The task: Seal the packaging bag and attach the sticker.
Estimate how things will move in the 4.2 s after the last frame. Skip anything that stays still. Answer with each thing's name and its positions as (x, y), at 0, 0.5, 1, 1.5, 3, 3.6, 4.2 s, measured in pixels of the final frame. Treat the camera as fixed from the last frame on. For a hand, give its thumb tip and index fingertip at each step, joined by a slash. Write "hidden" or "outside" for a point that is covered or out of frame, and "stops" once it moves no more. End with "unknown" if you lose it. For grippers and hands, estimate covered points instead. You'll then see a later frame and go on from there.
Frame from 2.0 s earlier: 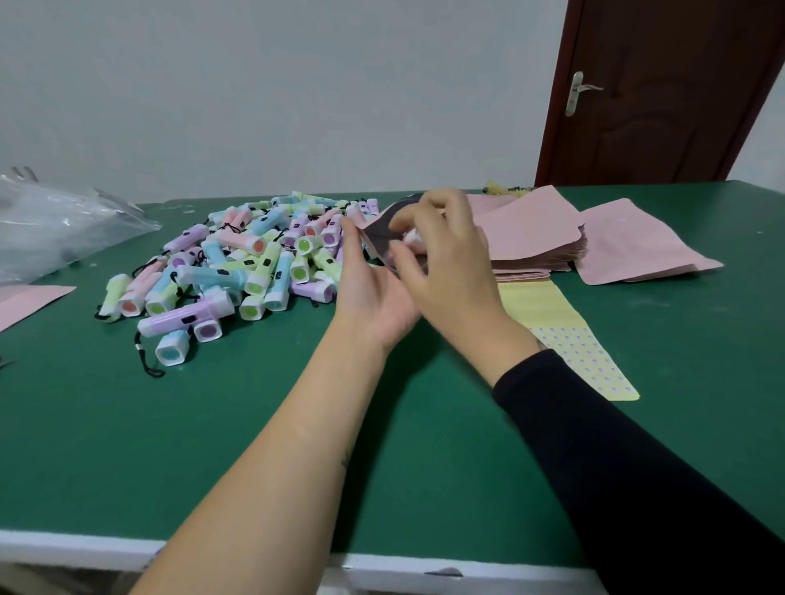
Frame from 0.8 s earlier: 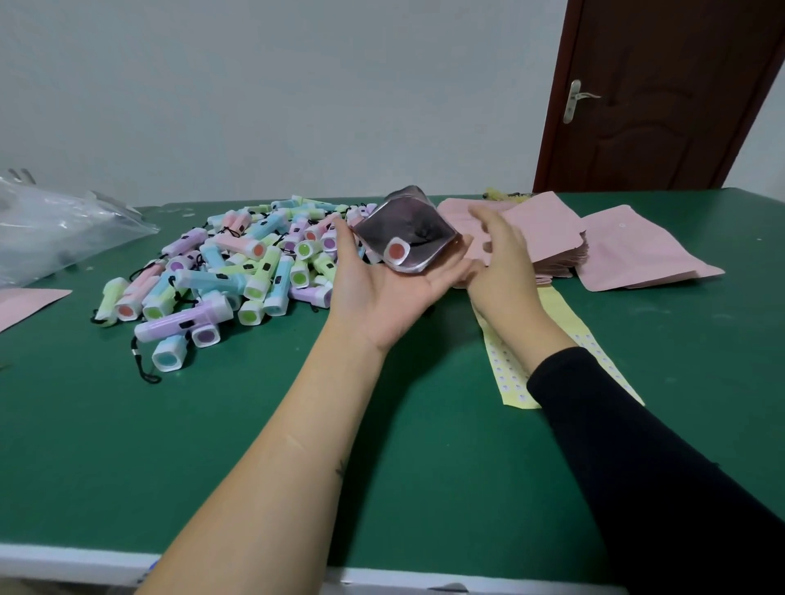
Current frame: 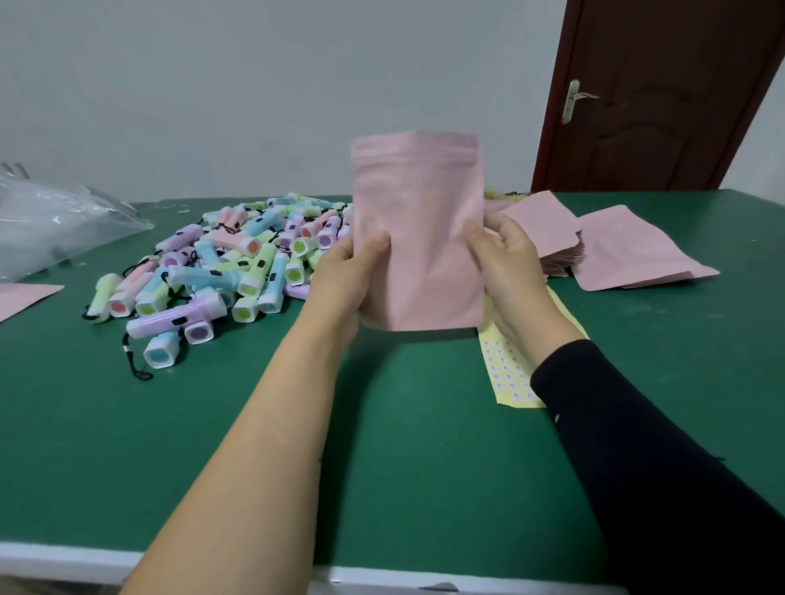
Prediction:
pink zip packaging bag: (420, 232) (404, 242) (415, 292) (425, 305) (423, 308) (431, 302) (439, 269)
left hand: (383, 236)/(386, 235) (385, 242)/(378, 235) (406, 256)/(397, 256) (415, 256)/(409, 253) (415, 274)/(408, 277) (416, 275)/(407, 274) (369, 248)/(360, 228)
right hand: (464, 224)/(459, 229) (419, 272)/(423, 258) (422, 258)/(422, 261) (429, 258)/(431, 257) (417, 270)/(420, 270) (426, 272)/(434, 262) (455, 242)/(464, 241)

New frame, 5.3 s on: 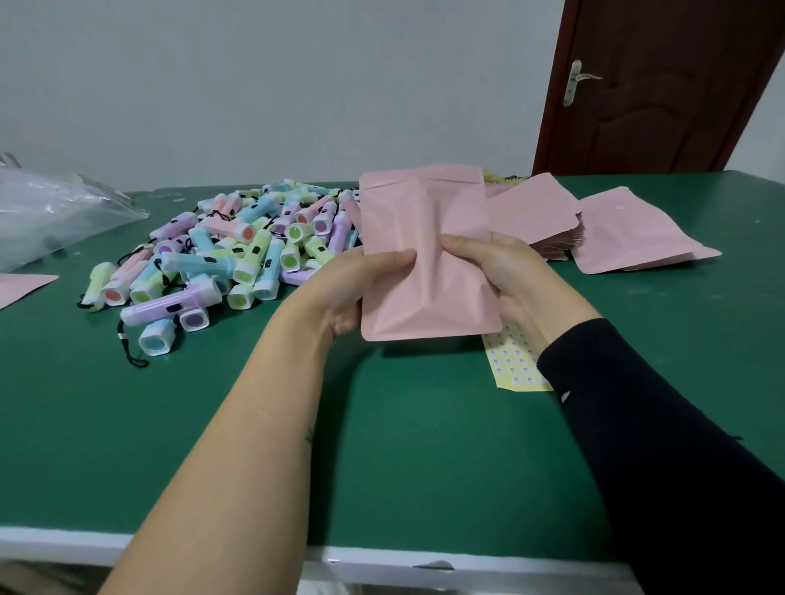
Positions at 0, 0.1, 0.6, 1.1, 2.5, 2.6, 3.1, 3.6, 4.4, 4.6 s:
pink zip packaging bag: (428, 254) (427, 253) (422, 284) (421, 294) (423, 298) (425, 299) (433, 293) (450, 303) (449, 307) (443, 308)
left hand: (415, 260)/(419, 254) (412, 256)/(417, 250) (416, 256)/(415, 262) (412, 269)/(404, 265) (377, 246)/(377, 235) (374, 237)/(373, 245) (365, 233)/(368, 247) (387, 253)/(388, 249) (401, 243)/(399, 243) (396, 242)/(394, 248)
right hand: (435, 243)/(438, 241) (433, 242)/(438, 240) (420, 251)/(424, 252) (416, 270)/(422, 266) (415, 274)/(421, 261) (416, 273)/(422, 261) (421, 271)/(430, 261) (434, 277)/(448, 267) (427, 282)/(435, 274) (422, 285)/(430, 275)

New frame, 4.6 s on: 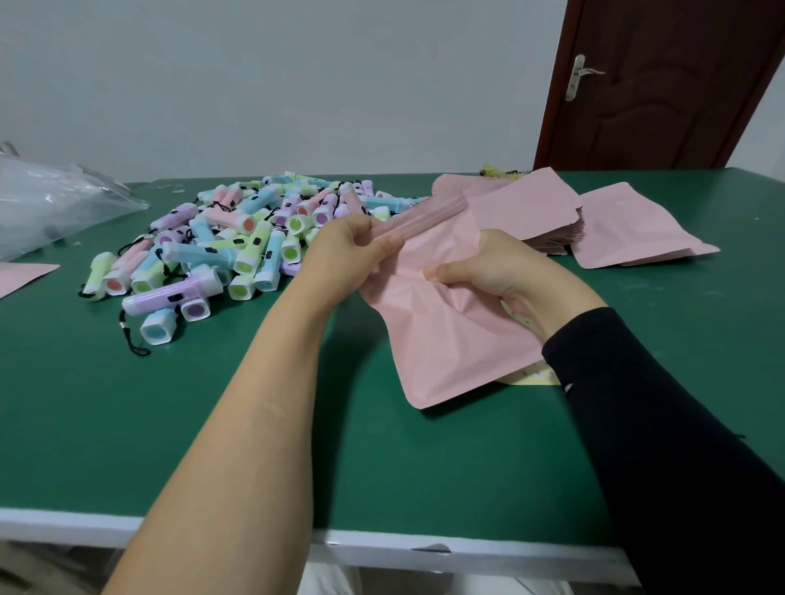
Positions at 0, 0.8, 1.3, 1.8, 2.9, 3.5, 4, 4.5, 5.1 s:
pink zip packaging bag: (443, 301) (430, 314) (421, 320) (418, 328) (432, 302) (437, 290) (438, 272) (438, 276) (416, 236)
left hand: (397, 234)/(395, 240) (403, 236)/(378, 257) (403, 233)/(387, 255) (415, 224)/(404, 247) (390, 235)/(382, 256) (381, 227)/(366, 261) (373, 205)/(377, 232) (411, 249)/(419, 247) (392, 228)/(391, 237)
right hand: (422, 277)/(430, 268) (409, 288)/(414, 273) (402, 298)/(406, 281) (399, 306)/(401, 294) (413, 278)/(420, 266) (425, 263)/(433, 255) (431, 249)/(435, 242) (493, 189)/(489, 198) (430, 242)/(436, 238)

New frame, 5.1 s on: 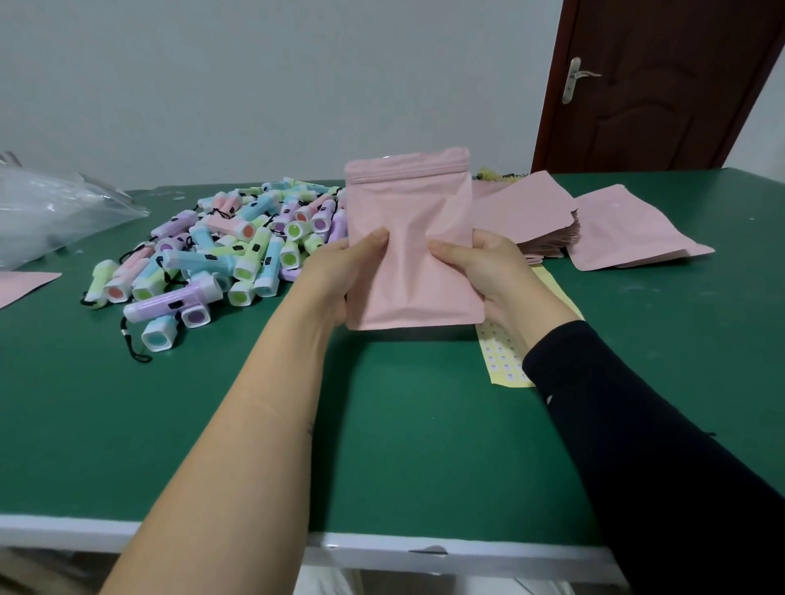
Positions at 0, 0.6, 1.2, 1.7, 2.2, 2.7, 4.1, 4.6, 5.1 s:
pink zip packaging bag: (412, 240) (423, 229) (425, 288) (394, 279) (394, 279) (394, 279) (376, 223) (390, 266) (396, 266)
yellow sticker sheet: (503, 343) (503, 343) (503, 343) (559, 329) (539, 330) (533, 331) (504, 332) stops
small round sticker: hidden hidden hidden (496, 308) (490, 301) (488, 303) (444, 196) (438, 238) (432, 239)
left hand: (389, 234)/(388, 242) (398, 259)/(390, 247) (426, 265)/(430, 253) (494, 314)/(488, 295) (480, 298)/(472, 301) (477, 296)/(471, 300) (358, 200)/(376, 191) (363, 218)/(393, 220) (360, 211)/(403, 219)
right hand: (426, 247)/(432, 243) (438, 256)/(436, 245) (485, 245)/(474, 237) (497, 309)/(489, 303) (492, 304)/(491, 298) (488, 301)/(493, 301) (444, 198)/(444, 198) (438, 236)/(434, 242) (437, 237)/(435, 237)

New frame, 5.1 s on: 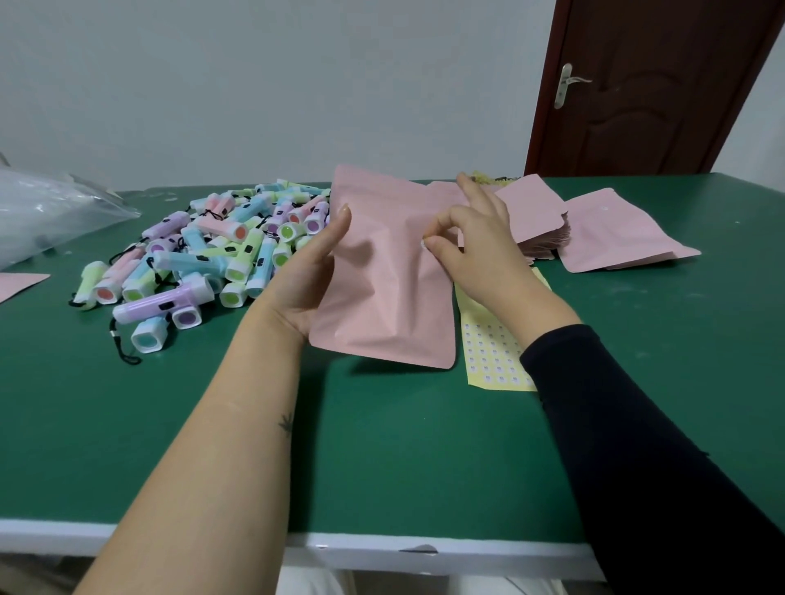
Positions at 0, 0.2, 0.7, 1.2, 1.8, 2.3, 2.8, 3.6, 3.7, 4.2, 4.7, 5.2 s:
pink zip packaging bag: (388, 267) (387, 266) (400, 259) (364, 225) (370, 224) (358, 227) (367, 236) (372, 240) (369, 242) (359, 236) (363, 221) (367, 227)
small round sticker: (424, 240) (423, 236) (401, 211) (378, 185) (374, 184) (360, 188) (365, 198) (372, 201) (368, 202) (353, 196) (363, 180) (366, 185)
left hand: (352, 212)/(395, 220) (347, 207)/(389, 218) (365, 225)/(396, 235) (318, 223)/(352, 226) (350, 235)/(367, 233) (344, 238)/(362, 235) (382, 236)/(392, 241) (364, 225)/(365, 231) (364, 227)/(362, 233) (338, 219)/(352, 231) (342, 210)/(359, 219) (353, 221)/(369, 227)
right hand: (429, 239)/(427, 239) (425, 225)/(449, 215) (427, 225)/(435, 246) (403, 245)/(406, 230) (408, 243)/(412, 243) (404, 249)/(410, 254) (404, 267)/(413, 261) (405, 263)/(412, 256) (404, 262)/(411, 253) (402, 256)/(405, 262) (412, 256)/(424, 259) (402, 253)/(403, 249)

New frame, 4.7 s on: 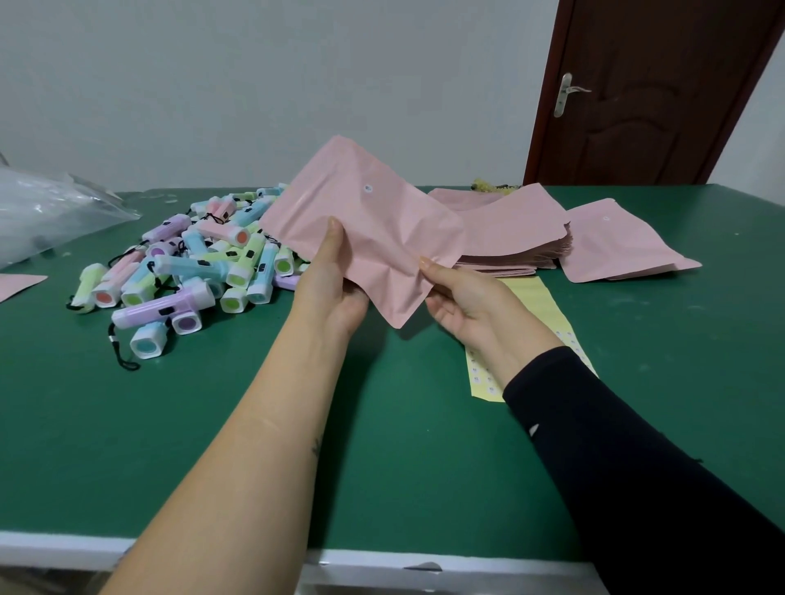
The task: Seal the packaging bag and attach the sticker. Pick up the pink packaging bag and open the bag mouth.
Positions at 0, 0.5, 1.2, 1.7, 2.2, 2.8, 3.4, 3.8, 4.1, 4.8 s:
pink zip packaging bag: (367, 228) (371, 234) (378, 233) (673, 166) (623, 214) (636, 237) (634, 237) (621, 237) stops
small round sticker: (368, 188) (370, 192) (369, 193) (692, 135) (628, 189) hidden hidden hidden hidden hidden
pink zip packaging bag: (510, 222) (510, 222) (510, 222) (510, 222) (510, 222) (510, 222) (510, 222) (510, 222) (491, 218) (446, 174)
left hand: (346, 217)/(363, 227) (357, 228)/(372, 235) (367, 229)/(374, 233) (411, 261)/(416, 265) (424, 263)/(432, 271) (428, 263)/(437, 269) (431, 265)/(436, 269) (431, 269)/(436, 272) (420, 270)/(423, 274) (400, 225)/(377, 225)
right hand: (415, 264)/(427, 268) (405, 261)/(406, 257) (408, 261)/(413, 255) (649, 214)/(651, 207) (621, 241)/(616, 238) (632, 251)/(664, 253) (632, 263)/(657, 249) (516, 239)/(496, 208) (504, 258)/(490, 259) (496, 171)/(502, 198)

